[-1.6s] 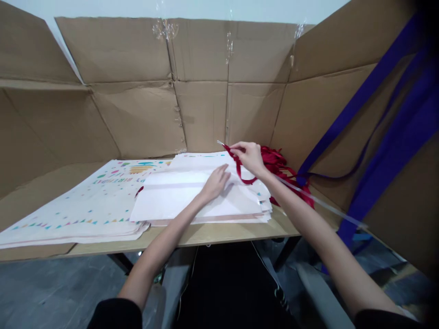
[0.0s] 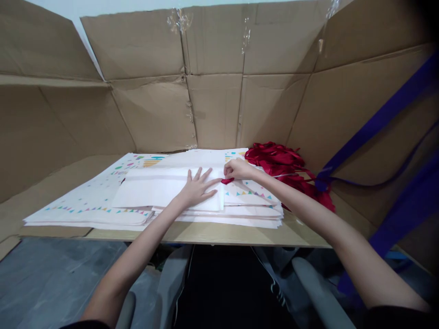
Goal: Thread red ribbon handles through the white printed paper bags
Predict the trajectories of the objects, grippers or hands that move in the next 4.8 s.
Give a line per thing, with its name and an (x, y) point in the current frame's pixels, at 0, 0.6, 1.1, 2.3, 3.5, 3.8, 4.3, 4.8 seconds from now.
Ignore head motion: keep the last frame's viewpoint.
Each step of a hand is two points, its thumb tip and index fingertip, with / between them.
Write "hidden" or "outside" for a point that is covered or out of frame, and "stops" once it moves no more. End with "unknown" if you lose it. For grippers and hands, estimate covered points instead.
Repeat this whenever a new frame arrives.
red ribbon handle: (228, 181) (232, 181) (233, 186) (244, 186) (244, 186) (244, 186) (235, 183) (235, 183)
thin metal threading rod: hidden (284, 177) (285, 179) (274, 179) (262, 177) (242, 174) hidden hidden
left hand: (217, 191)/(221, 179) (225, 198)/(226, 180) (225, 198)/(225, 181) unknown
right hand: (228, 178)/(226, 178) (232, 184)/(231, 182) (230, 188)/(232, 188) (331, 173)/(336, 170) (290, 175)/(289, 172) (256, 174)/(256, 174) (226, 177)/(223, 177) (235, 177)/(229, 179)

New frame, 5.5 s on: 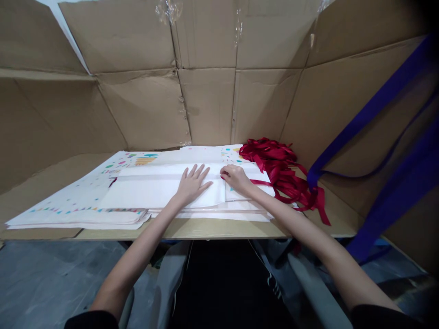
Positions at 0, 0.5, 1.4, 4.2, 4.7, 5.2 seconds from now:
white printed birthday bag: (167, 187) (166, 187) (198, 183) (205, 187) (180, 150) (232, 115)
red ribbon handle: (254, 182) (253, 182) (138, 178) hidden hidden (210, 118)
left hand: (211, 183)/(210, 169) (211, 183)/(209, 168) (137, 173)/(134, 169) unknown
right hand: (223, 174)/(220, 177) (223, 171)/(220, 177) (242, 182)/(242, 170) (201, 209)/(201, 181) (198, 139)/(193, 144) (238, 138)/(241, 128)

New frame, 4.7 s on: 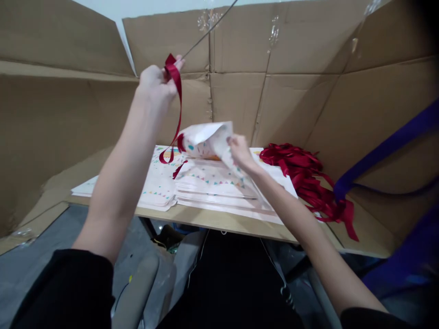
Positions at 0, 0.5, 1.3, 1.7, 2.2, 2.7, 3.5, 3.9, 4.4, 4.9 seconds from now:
white printed birthday bag: (209, 146) (261, 118) (218, 176) (215, 173) (218, 176) (219, 177) (212, 182) stops
red ribbon handle: hidden (245, 119) (233, 172) (238, 191) (263, 198) (260, 202) (257, 217) (258, 218) (254, 218) (258, 215)
thin metal threading rod: hidden (330, 64) (370, 134) (324, 178) (326, 150) (312, 163) (340, 206) (321, 190) (325, 193) (307, 195)
right hand: (227, 138)/(222, 142) (264, 140)/(269, 131) (258, 189)/(258, 182) (273, 187)/(269, 182) (293, 183)/(286, 178) (272, 195)/(266, 194) (273, 171)/(269, 168) (269, 167)/(265, 168) (268, 169)/(265, 170) (257, 165)/(256, 166)

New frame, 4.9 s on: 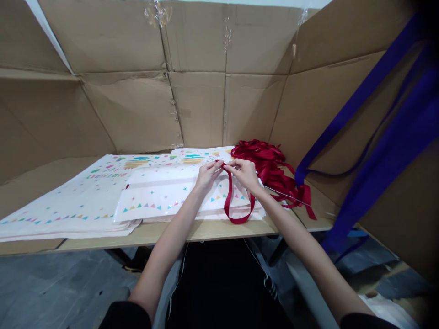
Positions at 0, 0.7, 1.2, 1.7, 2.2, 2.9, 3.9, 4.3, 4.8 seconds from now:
white printed birthday bag: (181, 193) (163, 189) (162, 189) (160, 189) stops
red ribbon handle: (231, 217) (234, 197) (234, 197) (232, 195) (229, 197) stops
thin metal threading rod: (271, 189) (298, 175) (299, 166) (283, 161) (278, 162) (280, 179) (272, 182) stops
left hand: (223, 162)/(223, 164) (211, 194)/(209, 176) unknown
right hand: (224, 166)/(225, 167) (235, 171)/(232, 174) (235, 175)/(232, 177) (225, 173)/(220, 175) (220, 172)/(216, 171) (227, 177)/(231, 178) (215, 168)/(217, 172) (218, 168)/(216, 170) (220, 168)/(221, 172)

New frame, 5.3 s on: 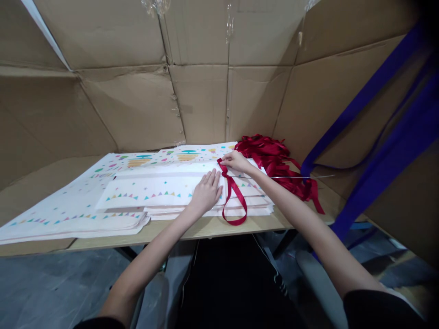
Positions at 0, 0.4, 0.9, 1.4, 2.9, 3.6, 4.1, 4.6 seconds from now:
red ribbon handle: (233, 190) (233, 190) (234, 191) (234, 190) (225, 179) (224, 175) (225, 177) (234, 172)
thin metal threading rod: (283, 177) (283, 177) (283, 177) (285, 179) (239, 174) hidden hidden hidden
right hand: (221, 163)/(224, 166) (220, 166)/(220, 164) (221, 163)/(220, 157) (257, 177)/(253, 181) (244, 172)/(244, 175) (227, 184)/(225, 177) (236, 185)/(230, 173) (244, 174)/(241, 168)

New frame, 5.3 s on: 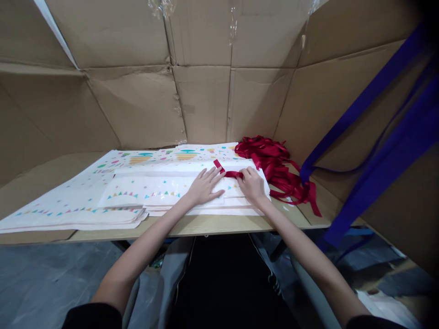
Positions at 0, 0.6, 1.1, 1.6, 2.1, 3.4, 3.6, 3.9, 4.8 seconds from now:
white printed birthday bag: (166, 186) (166, 185) (166, 185) (166, 186) (163, 185) (196, 182) stops
red ribbon handle: (231, 174) (230, 171) (232, 174) (231, 174) (224, 172) (253, 166) (253, 166) (253, 166) (248, 162)
left hand: (224, 191)/(226, 173) (225, 191)/(225, 171) (224, 191)/(226, 174) (225, 191)/(223, 170) (225, 191)/(222, 169) (258, 183)/(252, 164) (257, 183)/(252, 165) (258, 184)/(252, 165) (248, 171)/(249, 162)
right hand: (238, 176)/(238, 177) (230, 173)/(230, 174) (245, 175)/(244, 170) (260, 169)/(256, 171) (234, 169)/(233, 171) (257, 168)/(256, 167) (257, 168)/(256, 166) (257, 168)/(255, 166) (254, 173)/(250, 166)

